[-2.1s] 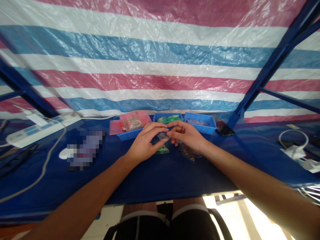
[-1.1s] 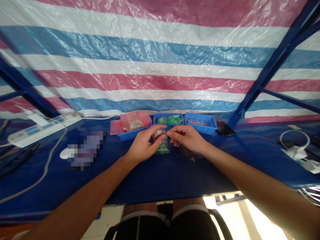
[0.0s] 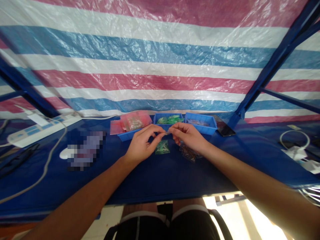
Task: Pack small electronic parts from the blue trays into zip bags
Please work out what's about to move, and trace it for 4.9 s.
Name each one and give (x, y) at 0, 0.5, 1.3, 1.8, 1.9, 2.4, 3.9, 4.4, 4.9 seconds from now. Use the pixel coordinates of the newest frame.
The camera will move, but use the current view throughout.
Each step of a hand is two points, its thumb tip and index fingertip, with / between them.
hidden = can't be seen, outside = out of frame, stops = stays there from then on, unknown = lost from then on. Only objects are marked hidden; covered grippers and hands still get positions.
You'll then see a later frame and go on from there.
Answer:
small clear zip bag of parts: (167, 133) (164, 136) (167, 140) (167, 138) (167, 138) (167, 134) (166, 131) (167, 131) (180, 129)
left hand: (163, 135)/(165, 134) (163, 134)/(163, 132) (165, 138)/(166, 133) (165, 138)/(167, 132) (164, 137)/(167, 131) (170, 145)/(169, 131) (164, 136)/(163, 127) (163, 135)/(165, 132) (171, 150)/(171, 138)
right hand: (169, 129)/(171, 133) (167, 134)/(169, 137) (168, 135)/(170, 138) (170, 129)/(173, 136) (170, 129)/(173, 133) (171, 132)/(171, 126) (169, 131)/(171, 133) (171, 126)/(172, 131) (176, 125)/(177, 124)

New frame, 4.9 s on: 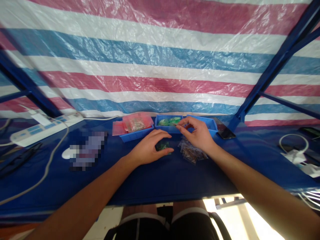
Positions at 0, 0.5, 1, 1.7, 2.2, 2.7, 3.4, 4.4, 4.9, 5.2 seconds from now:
small clear zip bag of parts: (182, 131) (185, 140) hidden hidden hidden hidden hidden hidden hidden hidden
green zip bag of parts: (163, 146) (163, 146) (163, 146) (163, 146) (163, 146) (163, 146) (163, 153) (162, 152) (163, 143) (165, 136)
left hand: (173, 152)/(173, 139) (169, 150)/(171, 145) (169, 148)/(174, 148) (169, 142)/(174, 143) (167, 142)/(171, 143) (169, 142)/(172, 139) (168, 144)/(171, 143) (163, 137)/(167, 135) (168, 136)/(168, 138) (169, 139)/(169, 138)
right hand: (178, 127)/(178, 126) (183, 123)/(182, 123) (177, 127)/(171, 127) (171, 135)/(166, 126) (173, 141)/(164, 134) (168, 149)/(163, 135) (167, 152)/(161, 137) (166, 156)/(160, 146) (168, 146)/(166, 141) (170, 141)/(169, 135)

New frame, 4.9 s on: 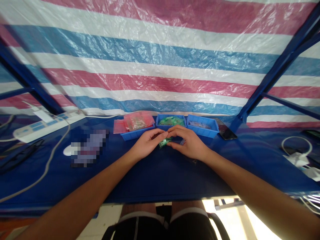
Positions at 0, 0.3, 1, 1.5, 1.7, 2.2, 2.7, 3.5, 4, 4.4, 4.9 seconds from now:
green zip bag of parts: (164, 142) (166, 135) (168, 132) (167, 135) (167, 137) (167, 143) (167, 141) (167, 142) (167, 143) (167, 144) (166, 141)
left hand: (168, 135)/(169, 137) (170, 138)/(170, 137) (168, 136)/(166, 129) (169, 139)/(169, 131) (168, 141)/(169, 132) (169, 146)/(171, 138) (170, 144)/(172, 134) (170, 147)/(173, 133) (170, 146)/(173, 137) (169, 145)/(173, 136) (171, 146)/(174, 132)
right hand: (169, 145)/(167, 140) (171, 141)/(170, 134) (172, 133)/(175, 132) (170, 137)/(172, 137) (169, 141)/(171, 141) (169, 146)/(171, 148) (169, 143)/(171, 146) (169, 141)/(170, 144) (168, 143)/(169, 146) (168, 143)/(169, 146) (169, 138)/(169, 141)

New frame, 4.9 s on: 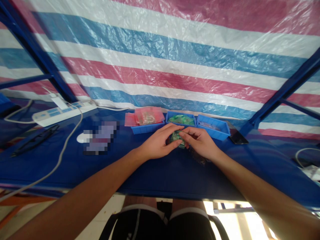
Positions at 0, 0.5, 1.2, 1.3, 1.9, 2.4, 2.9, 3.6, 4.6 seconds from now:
green zip bag of parts: (178, 138) (180, 136) (179, 133) (178, 133) (177, 140) (180, 154) (180, 154) (182, 156) (178, 135)
left hand: (182, 143)/(186, 129) (180, 140)/(185, 130) (179, 134)/(180, 130) (180, 135)/(180, 130) (180, 140)/(180, 135) (182, 141)/(180, 145) (177, 141)/(182, 138) (177, 136)/(181, 133) (180, 132)/(178, 127)
right hand: (181, 135)/(180, 138) (184, 130)/(182, 129) (186, 129)/(183, 133) (184, 131)/(183, 132) (181, 136)/(181, 140) (183, 133)/(182, 146) (181, 136)/(180, 146) (175, 165)/(174, 152) (182, 138)/(180, 131)

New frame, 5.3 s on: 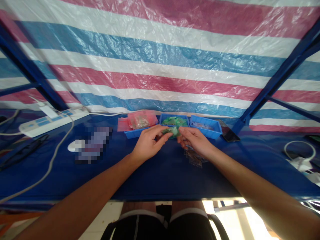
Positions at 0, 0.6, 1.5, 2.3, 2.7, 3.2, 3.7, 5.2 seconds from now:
left hand: (171, 136)/(172, 130) (170, 136)/(172, 132) (172, 139)/(174, 133) (171, 137)/(171, 135) (172, 138)/(172, 137) (172, 137)/(170, 135) (171, 138)/(175, 132) (171, 136)/(170, 132)
right hand: (178, 130)/(179, 141) (180, 127)/(180, 136) (177, 132)/(173, 129) (173, 141)/(170, 134) (172, 143)/(171, 139) (175, 136)/(174, 133) (178, 130)/(174, 130) (175, 136)/(177, 136)

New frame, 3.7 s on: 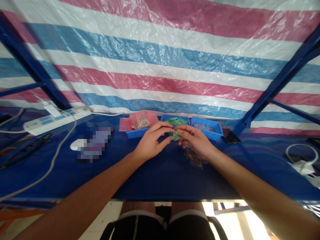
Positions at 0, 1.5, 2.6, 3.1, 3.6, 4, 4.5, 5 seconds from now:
left hand: (172, 138)/(176, 132) (172, 136)/(171, 133) (175, 144)/(177, 133) (172, 138)/(174, 135) (172, 137)/(173, 135) (171, 137)/(172, 136) (172, 141)/(174, 139) (173, 141)/(174, 141)
right hand: (179, 131)/(175, 131) (176, 136)/(178, 136) (177, 134)/(174, 131) (177, 133)/(174, 136) (176, 134)/(175, 138) (176, 133)/(175, 138) (175, 137)/(175, 144) (174, 139)/(175, 146)

